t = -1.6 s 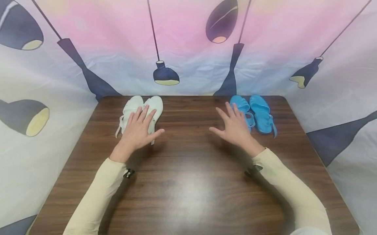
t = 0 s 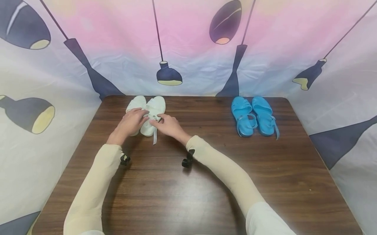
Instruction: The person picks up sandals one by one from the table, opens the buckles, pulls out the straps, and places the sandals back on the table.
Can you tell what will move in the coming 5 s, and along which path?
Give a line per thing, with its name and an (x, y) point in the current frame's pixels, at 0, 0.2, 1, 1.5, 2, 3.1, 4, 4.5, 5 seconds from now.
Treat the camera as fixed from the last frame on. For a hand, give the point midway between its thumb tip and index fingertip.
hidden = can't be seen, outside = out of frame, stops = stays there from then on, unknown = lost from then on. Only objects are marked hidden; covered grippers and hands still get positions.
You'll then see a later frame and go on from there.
white sandal: (153, 116) (152, 116) (153, 116) (153, 116) (162, 114) (196, 129) (199, 141) stops
left hand: (142, 115) (143, 115) (144, 116) (146, 114) (155, 110) (190, 125) (193, 140) (194, 143) (198, 140)
right hand: (148, 118) (148, 119) (149, 122) (151, 122) (161, 117) (199, 132) (201, 147) (200, 148) (203, 150)

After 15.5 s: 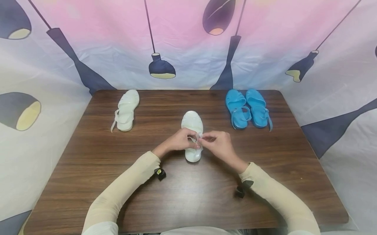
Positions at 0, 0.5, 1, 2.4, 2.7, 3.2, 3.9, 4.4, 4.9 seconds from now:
left hand: (195, 147) (195, 146) (195, 145) (192, 136) (191, 137) (190, 136) (192, 142) (188, 139) (192, 141)

